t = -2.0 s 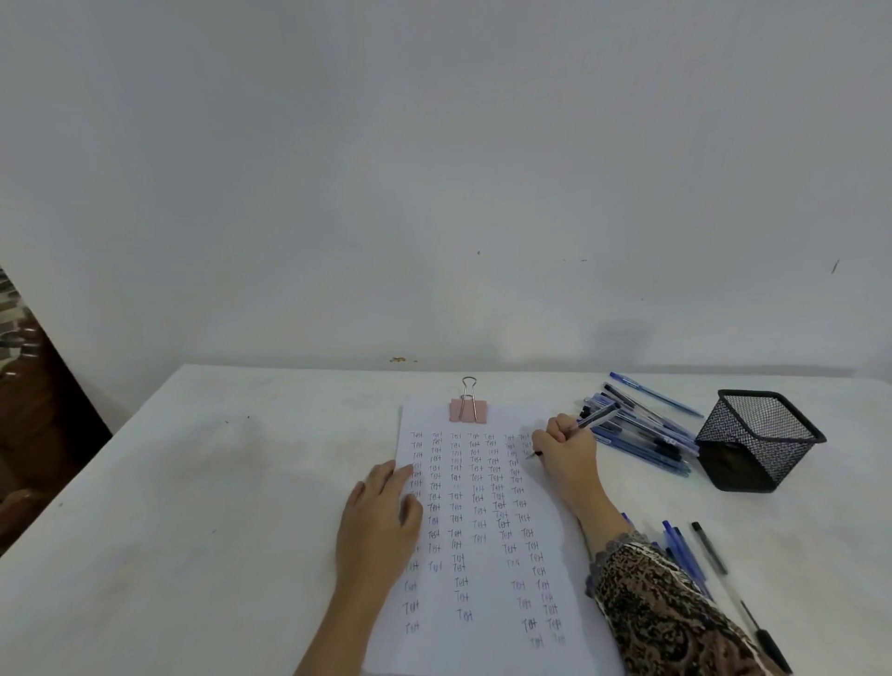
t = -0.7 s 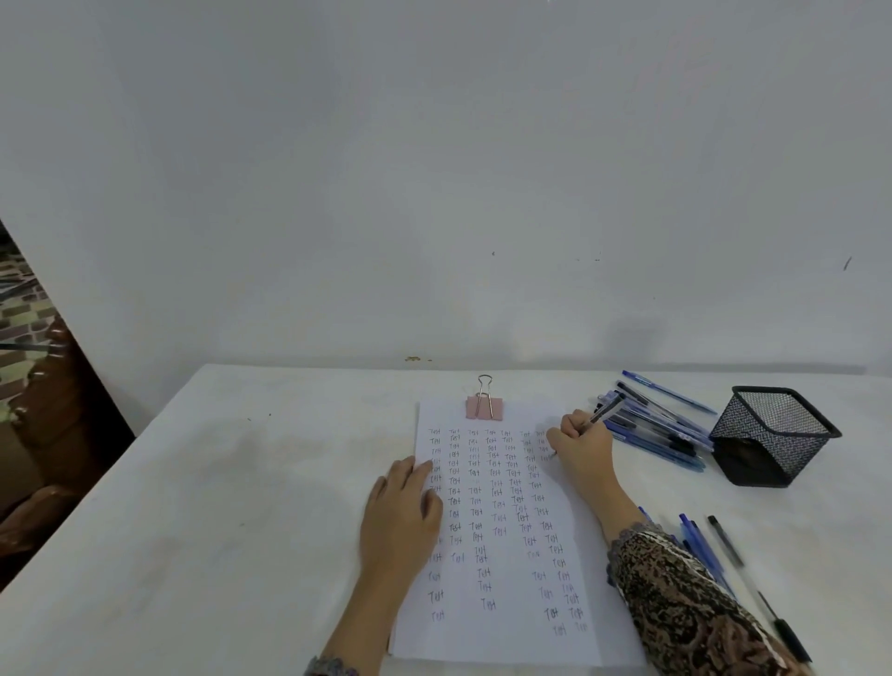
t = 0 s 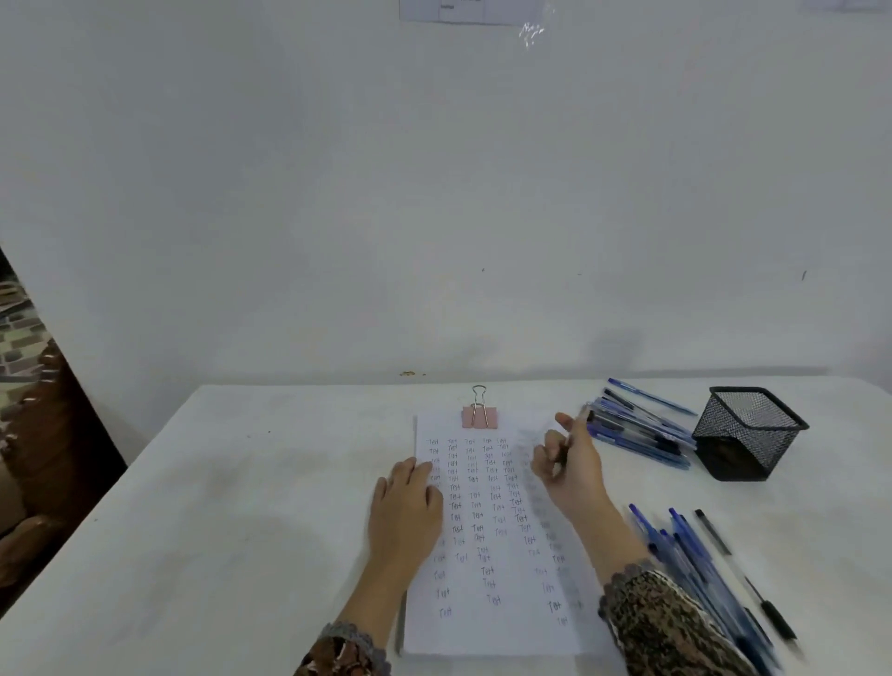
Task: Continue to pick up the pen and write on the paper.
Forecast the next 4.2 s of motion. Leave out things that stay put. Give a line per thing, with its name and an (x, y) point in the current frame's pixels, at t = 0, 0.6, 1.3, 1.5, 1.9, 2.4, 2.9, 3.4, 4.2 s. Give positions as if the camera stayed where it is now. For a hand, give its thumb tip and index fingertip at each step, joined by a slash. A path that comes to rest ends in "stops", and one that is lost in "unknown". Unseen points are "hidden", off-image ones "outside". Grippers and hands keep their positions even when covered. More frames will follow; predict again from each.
clear pen with black cap and grip: (573, 439) (598, 468) (670, 585) (669, 585) (654, 589) stops
clear pen with black cap and grip: hidden hidden hidden hidden hidden (632, 425) (637, 404) (586, 437) (583, 433)
right hand: (583, 411)/(554, 421) (596, 443)/(585, 444) (660, 553)/(655, 537) (651, 549)/(657, 532) (625, 418)/(621, 416) (618, 429)/(622, 427) (682, 358)/(646, 391) (611, 424)/(572, 407) (552, 450)/(575, 442)

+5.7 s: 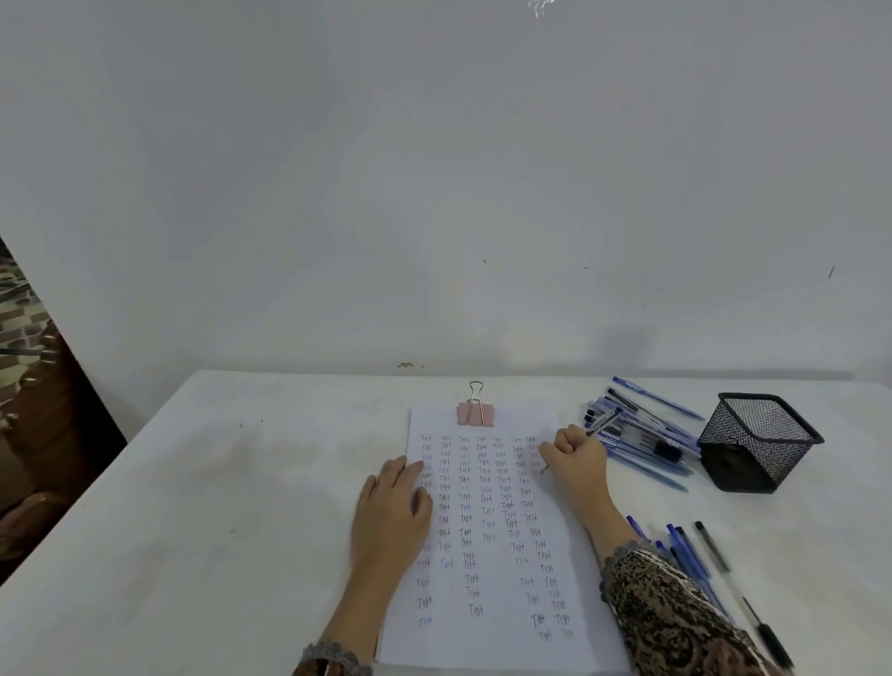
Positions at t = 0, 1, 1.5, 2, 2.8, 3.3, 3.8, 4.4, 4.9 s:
clear pen with black cap and grip: (581, 440) (616, 466) (734, 597) (735, 595) stops
blue ballpoint pen: (645, 471) (645, 471) (645, 471) (633, 462) (595, 459) (585, 448) (580, 452) (585, 453) (590, 453)
right hand: (554, 453)/(576, 451) (612, 459)/(589, 463) (685, 567)/(695, 546) (617, 464)/(625, 461) (643, 412)/(595, 401) (546, 452)/(567, 455) (547, 466)/(572, 461) (553, 463)/(580, 465) (557, 464)/(584, 465)

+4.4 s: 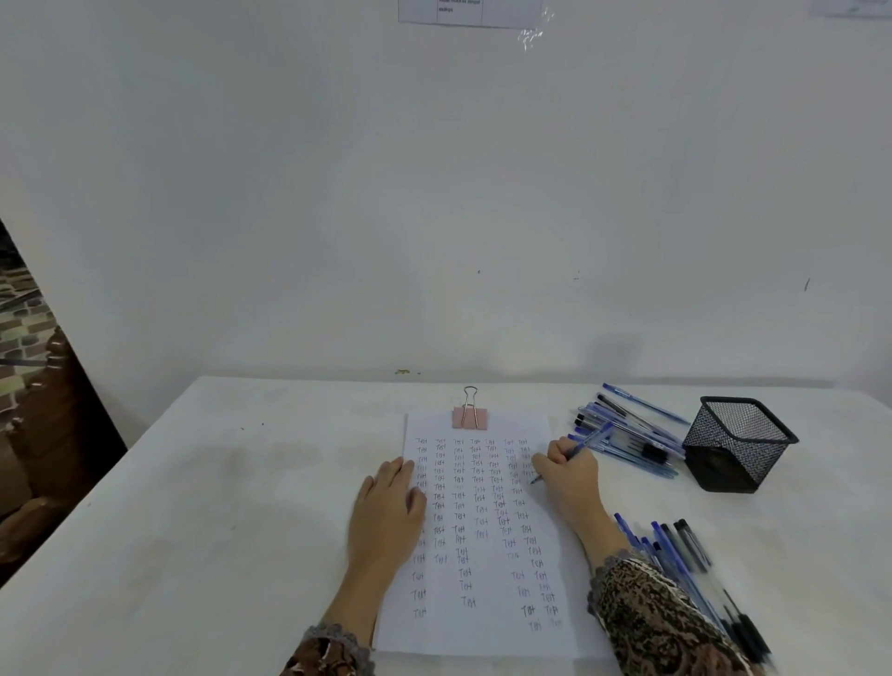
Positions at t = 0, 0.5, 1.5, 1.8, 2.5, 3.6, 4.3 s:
blue ballpoint pen: (573, 452) (577, 451) (568, 479) (620, 464) (691, 578) hidden hidden
blue ballpoint pen: (633, 460) (633, 460) (633, 460) (633, 460) (633, 460) (590, 427) (573, 470)
right hand: (544, 465)/(569, 465) (548, 465)/(573, 465) (583, 464)/(574, 460) (619, 448)/(594, 447) (653, 566)/(644, 530) (631, 381)/(603, 409) (562, 421)/(553, 440)

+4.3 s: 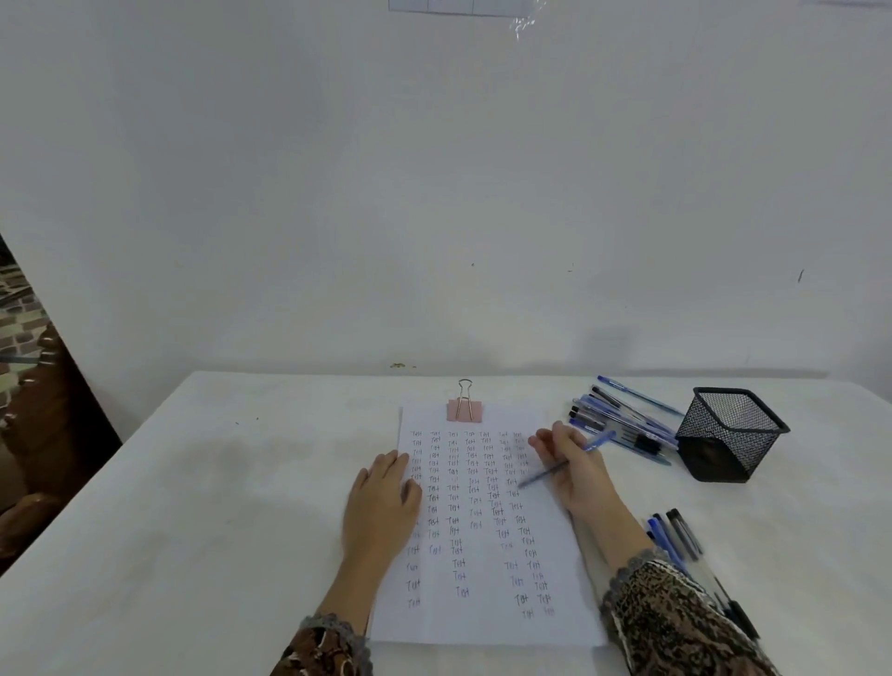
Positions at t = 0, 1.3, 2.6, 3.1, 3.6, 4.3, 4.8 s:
blue ballpoint pen: (566, 461) (564, 444) (591, 433) (583, 468) (589, 486) (694, 559) hidden
right hand: (555, 412)/(546, 432) (530, 468)/(554, 462) (561, 417)/(569, 440) (595, 440)/(583, 433) (591, 461)/(572, 465) (662, 490)/(668, 490) (641, 423)/(630, 416)

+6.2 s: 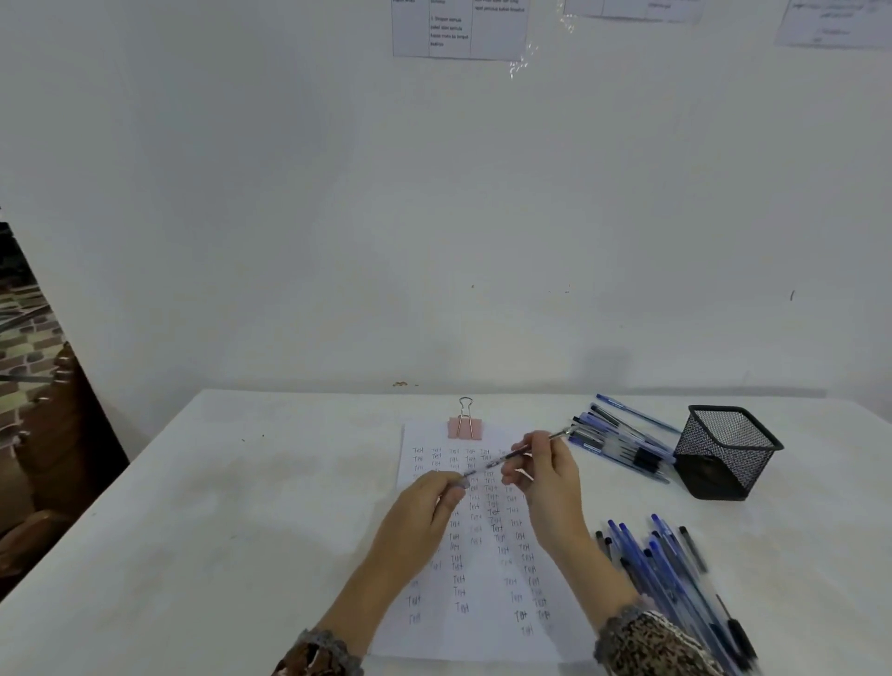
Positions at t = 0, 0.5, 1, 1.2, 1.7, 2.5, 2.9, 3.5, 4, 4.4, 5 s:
clear pen with dark ink: (513, 454) (509, 472) (502, 485) (493, 469) (593, 468) (574, 465) (576, 466) (573, 464) (577, 467) (581, 465) (593, 428)
clear and blue pen cap: (454, 482) (445, 494) (454, 499) (455, 486) (651, 479) (603, 443) (612, 443) (605, 437) (609, 444) (612, 439) (604, 397)
left hand: (461, 484)/(470, 480) (452, 490)/(461, 488) (460, 491)/(470, 505) (465, 480)/(473, 495) (396, 487)/(399, 464) stops
right hand: (532, 434)/(521, 443) (529, 453)/(512, 464) (515, 475)/(507, 478) (516, 471)/(515, 447) (549, 459)/(553, 454) (533, 491)/(554, 488) (536, 490)/(557, 487) (535, 491)/(555, 487) (537, 489)/(559, 490) (542, 490)/(559, 490) (593, 417)/(571, 432)

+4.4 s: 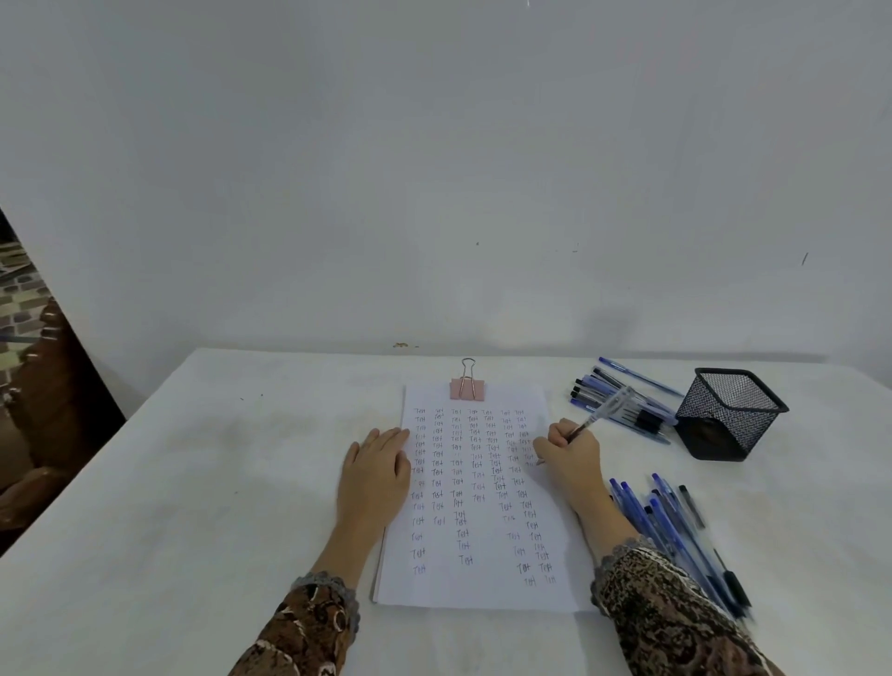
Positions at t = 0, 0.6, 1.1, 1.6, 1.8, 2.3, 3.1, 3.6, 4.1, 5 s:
clear pen with dark ink: (585, 425) (600, 388) (504, 456) (535, 421) (544, 431) (507, 454) (674, 525) hidden hidden hidden
clear and blue pen cap: (617, 400) (613, 357) (454, 455) (454, 448) (458, 451) (458, 462) (654, 488) hidden hidden hidden
blue ballpoint pen: (624, 422) (624, 422) (624, 422) (624, 422) (624, 422) (624, 422) (624, 422) (615, 417) (621, 404) (569, 430)
left hand: (397, 448)/(404, 422) (397, 446)/(404, 420) (456, 461)/(457, 446) (458, 448)/(465, 447) (464, 453)/(470, 451) (460, 461)/(471, 462) (411, 460)/(407, 441) (411, 464)/(409, 443) (412, 462)/(408, 445) (411, 461)/(409, 437)
right hand: (545, 450)/(563, 450) (601, 378)/(577, 393) (467, 452)/(474, 464) (558, 395)/(549, 401) (581, 411)/(566, 414) (528, 440)/(516, 446) (673, 510)/(672, 511) (613, 409)/(602, 417) (600, 389)/(597, 391) (589, 408)/(549, 413)

